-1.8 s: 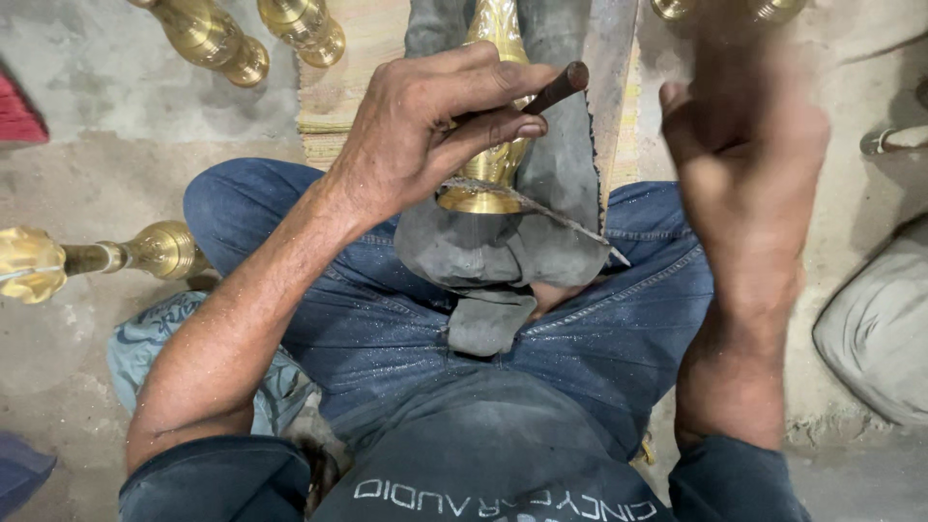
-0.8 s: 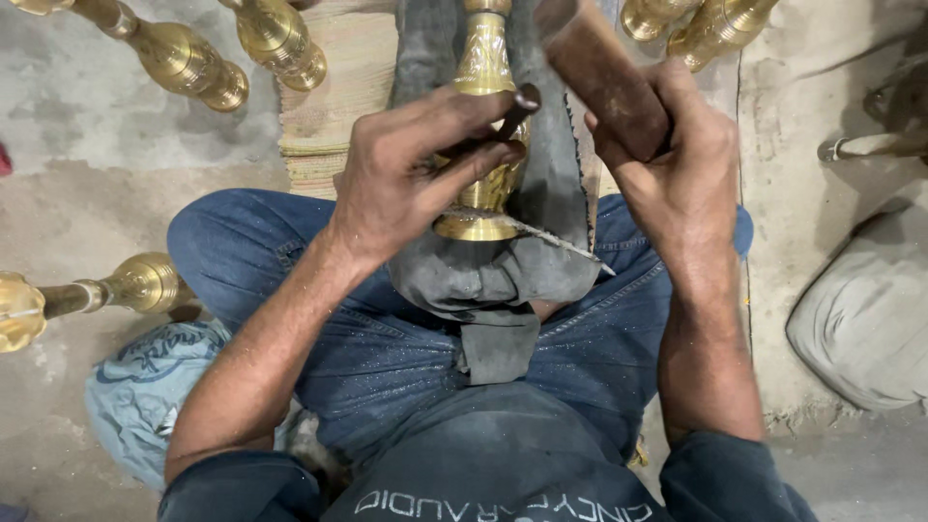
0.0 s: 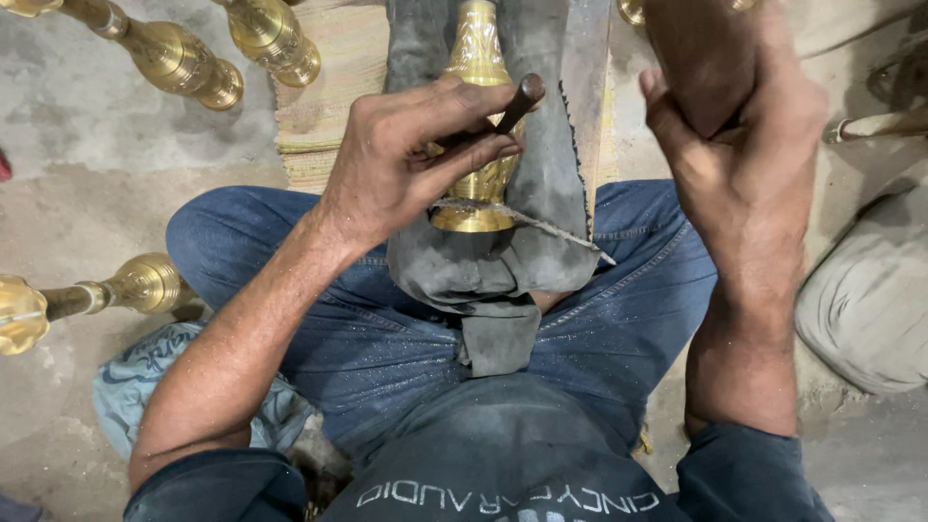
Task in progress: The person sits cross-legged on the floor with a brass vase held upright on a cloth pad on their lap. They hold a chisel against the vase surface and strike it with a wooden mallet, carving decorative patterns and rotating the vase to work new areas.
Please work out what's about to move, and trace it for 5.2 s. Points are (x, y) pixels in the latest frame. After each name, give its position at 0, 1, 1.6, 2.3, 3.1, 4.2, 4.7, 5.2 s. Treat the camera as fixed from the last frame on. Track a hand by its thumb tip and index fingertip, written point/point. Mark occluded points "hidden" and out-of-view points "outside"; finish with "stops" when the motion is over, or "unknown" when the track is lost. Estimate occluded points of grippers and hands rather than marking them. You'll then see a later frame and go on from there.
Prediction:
dark metal chisel: (515, 112) (513, 100) (512, 101) (515, 100) (516, 106) (516, 113) (436, 61) (492, 73)
wooden block mallet: (702, 58) (659, 57) (683, 52) (782, 59) (725, 64) (693, 75) (578, 71) (628, 13)
left hand: (503, 151)/(511, 98) (506, 142)/(513, 90) (500, 141)/(506, 91) (501, 142)/(506, 88) (504, 142)/(511, 89) (502, 144)/(510, 98) (467, 107)/(458, 56) (498, 110)/(490, 52)
right hand: (682, 110)/(705, 78) (690, 104)/(708, 53) (676, 106)/(709, 61) (680, 81)/(734, 56) (678, 109)/(715, 79) (672, 128)/(707, 87) (617, 126)/(640, 94) (695, 65)/(702, 22)

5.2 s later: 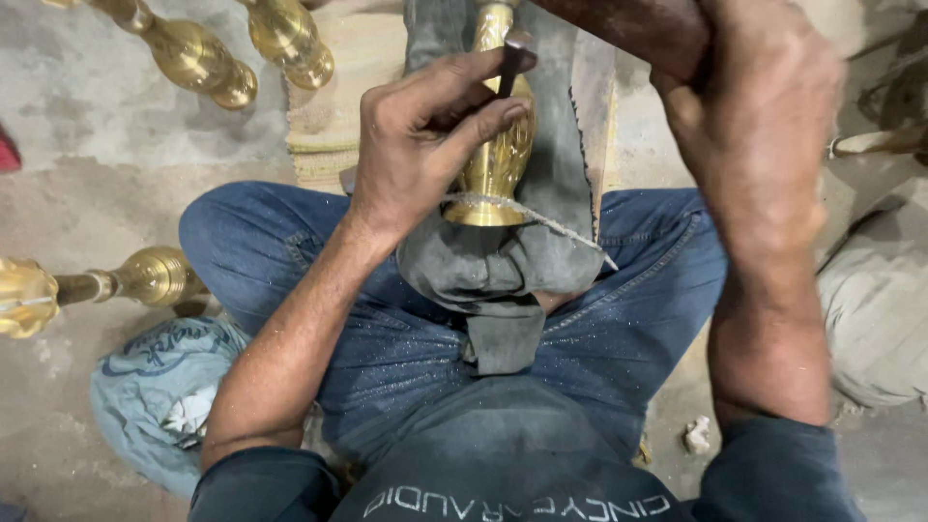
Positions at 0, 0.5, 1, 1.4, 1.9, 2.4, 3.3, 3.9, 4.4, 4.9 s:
wooden block mallet: (638, 23) (602, 26) (622, 16) (597, 29) (691, 27) (700, 32) (632, 34) (692, 45) (599, 43) (635, 42)
right hand: (701, 74)/(708, 32) (717, 29)/(727, 13) (689, 56)/(730, 63) (696, 44)/(709, 32) (701, 50)/(717, 43) (701, 52)/(719, 53) (704, 61)/(726, 71) (697, 68)/(715, 69) (697, 71)/(707, 66) (685, 69)/(709, 59)

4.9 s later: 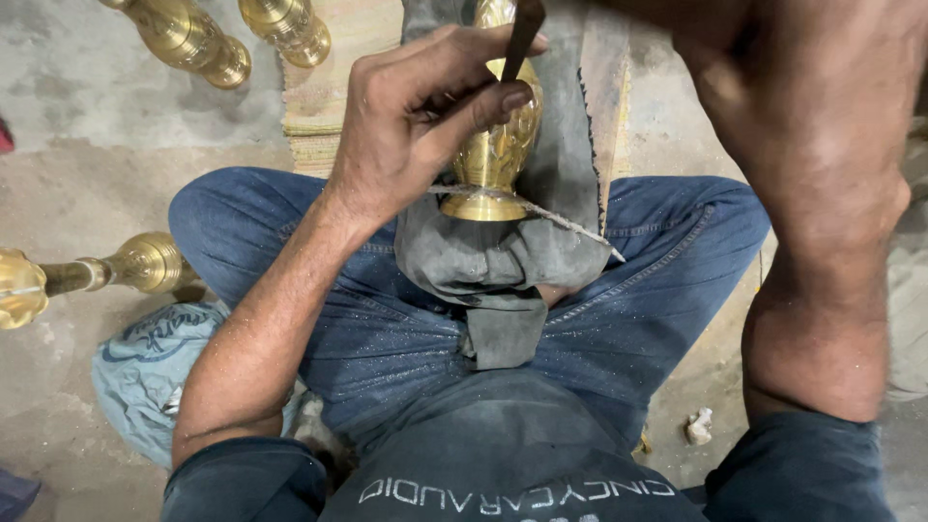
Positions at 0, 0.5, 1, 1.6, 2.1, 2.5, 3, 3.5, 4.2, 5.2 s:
dark metal chisel: (516, 55) (515, 57) (512, 69) (513, 66) (512, 73) (449, 42) outside outside outside outside
wooden block mallet: (652, 15) (716, 27) (611, 28) (732, 23) (732, 21) (603, 5) outside outside outside outside
left hand: (515, 102)/(517, 46) (516, 112)/(523, 55) (515, 108)/(519, 50) (512, 109)/(523, 50) (515, 117)/(521, 59) (462, 73)/(468, 51) (526, 15)/outside (535, 34)/outside (531, 28)/outside (536, 26)/outside
right hand: (707, 45)/(735, 34) (714, 42)/(729, 23) (706, 62)/(725, 44) (707, 48)/(733, 21) (692, 63)/(720, 32) (659, 38)/outside (615, 45)/(660, 14) (595, 5)/outside outside outside

